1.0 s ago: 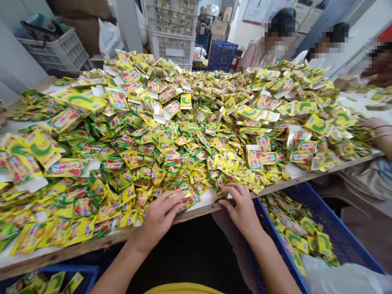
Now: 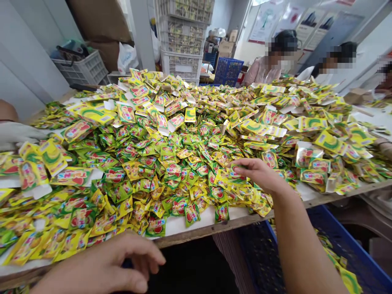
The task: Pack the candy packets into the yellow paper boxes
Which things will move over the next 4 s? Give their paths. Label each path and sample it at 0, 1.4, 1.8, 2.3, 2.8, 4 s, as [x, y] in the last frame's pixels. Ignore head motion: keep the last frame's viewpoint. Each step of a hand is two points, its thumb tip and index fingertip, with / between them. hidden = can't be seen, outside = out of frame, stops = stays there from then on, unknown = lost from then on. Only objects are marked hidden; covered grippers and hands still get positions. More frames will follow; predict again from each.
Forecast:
yellow paper candy box: hidden [151, 135] [177, 215] [173, 217] [171, 222] [170, 220]
bunch of green and yellow candy packets: [240, 169] [231, 175] [184, 208] [172, 206] [169, 212] hidden
left hand: [143, 288]/[159, 266] [150, 144]/[151, 140] [178, 219]/[178, 215] [178, 218]/[172, 222] [177, 223]/[178, 212] [167, 212]/[171, 203]
right hand: [231, 170]/[228, 170] [225, 176]/[227, 172] [185, 204]/[179, 200] [179, 207]/[176, 211] [180, 212]/[175, 213] [171, 207]/[172, 205]

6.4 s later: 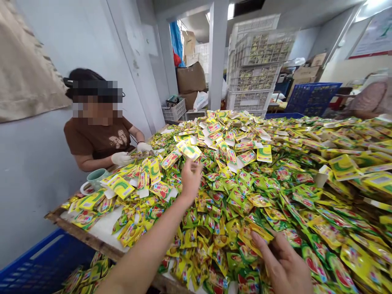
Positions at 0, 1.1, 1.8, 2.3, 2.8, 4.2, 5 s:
yellow paper candy box: [191, 153] [244, 277] [241, 291] [237, 286] outside hidden hidden
bunch of yellow candy packets: [257, 237] [256, 265] hidden hidden hidden hidden hidden
bunch of yellow candy packets: hidden hidden hidden hidden hidden outside [276, 290]
left hand: [204, 166]/[200, 164] [240, 264]/[240, 248] [236, 277]/[244, 274] [236, 272]/[239, 261] outside outside [216, 162]/[220, 161]
right hand: [251, 237]/[256, 237] [256, 264]/[260, 276] [257, 279]/[253, 275] [245, 276]/[241, 269] outside outside outside

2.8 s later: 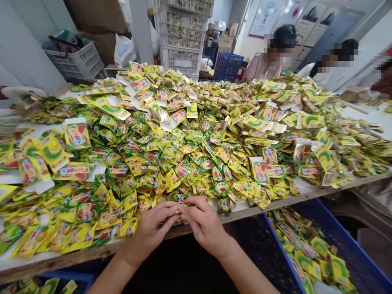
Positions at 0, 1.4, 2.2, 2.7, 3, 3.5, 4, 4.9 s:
yellow paper candy box: hidden hidden hidden [161, 113] [188, 191] [181, 212] [170, 209] [167, 215]
bunch of yellow candy packets: hidden [251, 185] [201, 198] [202, 186] [204, 176] [182, 199] hidden hidden
left hand: [175, 216]/[184, 209] [108, 290]/[125, 264] [146, 122]/[152, 121] [161, 127]/[163, 114] [194, 196]/[184, 185] [187, 209]/[182, 200] [171, 215]/[175, 202] [167, 212]/[170, 207]
right hand: [192, 213]/[181, 207] [239, 183]/[243, 183] [208, 213]/[193, 209] unknown

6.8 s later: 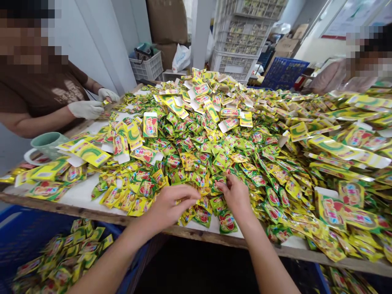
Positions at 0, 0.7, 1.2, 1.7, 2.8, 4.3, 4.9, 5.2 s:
yellow paper candy box: [150, 125] [150, 125] [152, 129] [170, 146] [221, 216] stops
bunch of green candy packets: [220, 185] [225, 190] [228, 205] [261, 196] [219, 202] hidden hidden hidden
left hand: [195, 198]/[202, 200] [232, 194]/[231, 189] [163, 130]/[153, 125] [173, 153]/[169, 150] [221, 212]/[220, 216] [225, 224]/[225, 215] [218, 211]/[222, 206] [216, 204]/[218, 201]
right hand: [218, 180]/[221, 181] [230, 189]/[230, 192] [229, 208]/[227, 199] [253, 196]/[256, 188] [225, 204]/[220, 201] [217, 217]/[216, 217] [223, 213]/[217, 208] [225, 207]/[221, 202]

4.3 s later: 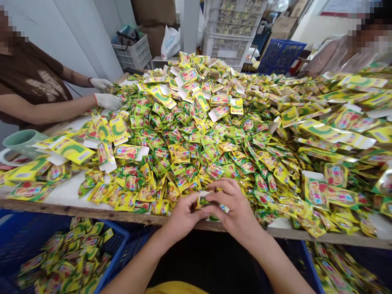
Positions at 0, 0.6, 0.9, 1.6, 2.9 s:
left hand: [212, 211]/[213, 204] [205, 200]/[210, 195] [203, 193]/[205, 190] [205, 208]/[210, 202] [109, 256]/[113, 256]
right hand: [204, 206]/[203, 205] [209, 202]/[204, 198] [211, 195]/[209, 191] [212, 202]/[209, 201] [212, 194]/[215, 191]

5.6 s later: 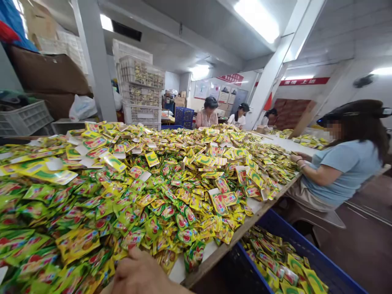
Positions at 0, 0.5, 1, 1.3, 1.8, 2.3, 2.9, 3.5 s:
right hand: outside/[118, 288] [109, 282]/[119, 282] outside [112, 282]/[113, 281] outside/[116, 292] [122, 289]/[123, 293] outside [127, 240]/[135, 238]

